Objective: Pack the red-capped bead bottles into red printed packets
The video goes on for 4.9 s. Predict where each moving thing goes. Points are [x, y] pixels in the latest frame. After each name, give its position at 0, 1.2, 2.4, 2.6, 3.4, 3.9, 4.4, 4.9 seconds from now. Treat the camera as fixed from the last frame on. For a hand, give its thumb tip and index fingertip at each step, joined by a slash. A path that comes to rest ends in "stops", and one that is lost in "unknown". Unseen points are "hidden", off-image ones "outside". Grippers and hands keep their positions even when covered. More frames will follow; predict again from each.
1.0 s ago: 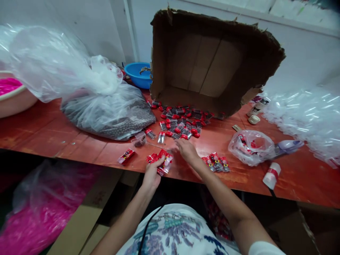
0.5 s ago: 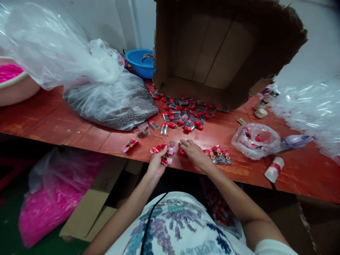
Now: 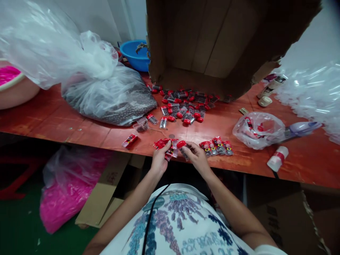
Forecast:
stack of red printed packets: [165, 147] [172, 146] [168, 147] [168, 145] [174, 148] [175, 147] [177, 149] [181, 151]
red-capped bead bottle: [184, 147] [185, 152] [188, 149] [188, 148] [190, 150] [189, 152] [190, 152] [209, 147]
left hand: [172, 142]/[170, 141] [183, 149]/[179, 146] [176, 141]/[177, 142] [176, 142]/[176, 144] [187, 151]/[181, 154] [187, 151]/[181, 154] [190, 154]/[185, 157] [193, 154]/[189, 149]
right hand: [185, 148]/[183, 144] [182, 159]/[184, 146] [191, 156]/[189, 147] [193, 156]/[190, 147] [190, 158]/[192, 151] [188, 160]/[190, 150] [189, 161]/[189, 147] [212, 151]/[217, 139]

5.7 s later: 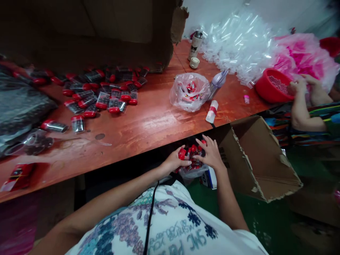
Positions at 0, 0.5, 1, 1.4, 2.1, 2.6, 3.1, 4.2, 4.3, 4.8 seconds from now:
stack of red printed packets: [183, 154] [133, 144] [63, 169] [53, 174] [60, 165] [64, 163] [65, 165] [58, 160] [56, 161] [85, 159]
red-capped bead bottle: [78, 124] [78, 124] [78, 124] [76, 128] [97, 150] [105, 147] [104, 151] [108, 154] [110, 155] [107, 140]
left hand: [191, 162]/[186, 146] [142, 146]/[142, 137] [72, 161]/[70, 158] [61, 162]/[56, 163] [70, 152]/[65, 153] [72, 152]/[66, 153] [70, 153]/[66, 154] [84, 159]/[82, 155] [72, 158]/[77, 155] [99, 153]/[101, 149]
right hand: [195, 154]/[197, 140] [145, 152]/[147, 148] [86, 155]/[77, 150] [66, 133]/[69, 124] [92, 159]/[83, 146] [99, 157]/[92, 144] [99, 162]/[92, 148] [99, 163]/[94, 154] [100, 163]/[95, 154] [103, 146]/[105, 138]

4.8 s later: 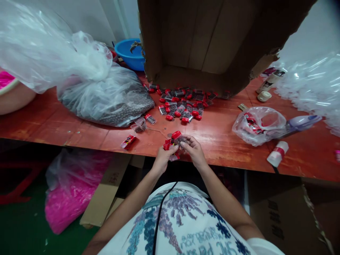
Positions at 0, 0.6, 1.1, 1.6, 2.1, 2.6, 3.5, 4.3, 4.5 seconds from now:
stack of red printed packets: [169, 147] [164, 147] [162, 147] [161, 147] [163, 144] [166, 144] [168, 148] stops
red-capped bead bottle: [180, 139] [186, 140] [183, 151] [182, 150] [178, 148] [181, 148] [183, 150] stops
left hand: [180, 147]/[178, 144] [171, 146]/[170, 146] [168, 140]/[167, 142] [169, 141]/[167, 142] [177, 148]/[174, 144] [181, 150]/[177, 145] [181, 152]/[178, 148] [182, 152]/[181, 150] [182, 152]/[182, 150]
right hand: [183, 143]/[183, 137] [187, 146]/[187, 139] [185, 156]/[186, 149] [182, 155]/[182, 148] [183, 156]/[181, 147] [184, 155]/[185, 146] [184, 157]/[187, 145] [183, 156]/[185, 144] [183, 155]/[183, 147]

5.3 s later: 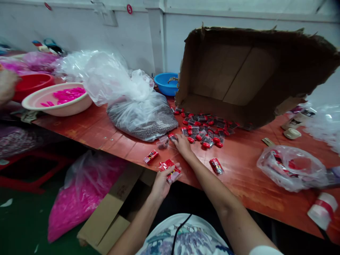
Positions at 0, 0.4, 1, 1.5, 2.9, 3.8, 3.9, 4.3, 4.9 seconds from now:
stack of red printed packets: [170, 169] [172, 167] [183, 169] [184, 167] [190, 166] [191, 171] [190, 170] [188, 167] [180, 165]
red-capped bead bottle: [173, 137] [193, 162] [205, 171] [206, 175] [204, 173] [226, 165] [233, 168] stops
left hand: [176, 167]/[175, 164] [181, 166]/[177, 164] [192, 171]/[189, 171] [191, 163]/[188, 164] [204, 174]/[199, 169] [198, 170]/[196, 164] [197, 168]/[194, 164] [197, 168]/[194, 165] [186, 161]/[183, 160]
right hand: [175, 140]/[175, 136] [189, 164]/[188, 160] [193, 174]/[197, 168] [203, 177]/[201, 166] [206, 178]/[205, 173] [228, 172]/[228, 165] [235, 170]/[235, 166] [199, 171]/[195, 163] [206, 149]/[201, 146]

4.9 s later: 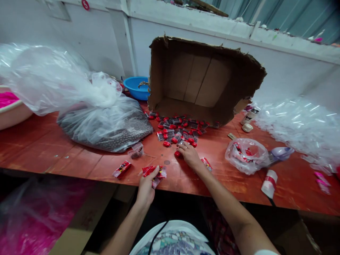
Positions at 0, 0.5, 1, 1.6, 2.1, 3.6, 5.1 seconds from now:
stack of red printed packets: [155, 174] [160, 173] [158, 172] [157, 172] [158, 172] [160, 173] [150, 193]
red-capped bead bottle: [180, 152] [178, 172] [177, 171] [176, 174] [175, 175] [175, 178] [208, 166]
left hand: [160, 168]/[157, 168] [165, 166]/[162, 167] [165, 167]/[163, 167] [166, 168]/[164, 168] [169, 174]/[165, 169] [172, 177]/[167, 169] [158, 190]/[157, 187]
right hand: [182, 152]/[176, 150] [179, 175]/[177, 168] [177, 174]/[176, 168] [176, 178]/[174, 171] [175, 179]/[174, 173] [176, 184]/[176, 177] [177, 169]/[174, 167]

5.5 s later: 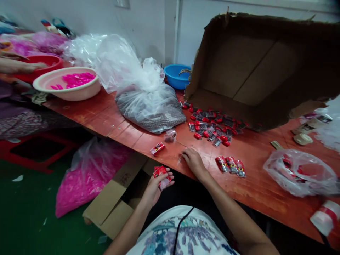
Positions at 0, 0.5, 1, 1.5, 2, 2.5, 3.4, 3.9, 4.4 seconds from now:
stack of red printed packets: [161, 176] [162, 175] [166, 174] [164, 174] [167, 174] [169, 168] [159, 175] [162, 174] [164, 170]
red-capped bead bottle: [212, 137] [212, 137] [212, 137] [214, 137] [202, 142] [201, 143] stops
left hand: [169, 174]/[169, 170] [169, 172]/[168, 169] [173, 173]/[171, 169] [171, 174]/[170, 169] [175, 174]/[174, 170] [177, 168]/[175, 165] [168, 173]/[165, 172] [170, 172]/[168, 171] [173, 167]/[170, 166]
right hand: [184, 154]/[180, 152] [171, 133]/[167, 129] [210, 138]/[208, 139] [217, 139]/[215, 138] [202, 149]/[200, 143] [212, 146]/[209, 145] [181, 125]/[179, 125] [166, 135]/[163, 133] [193, 142]/[190, 140]

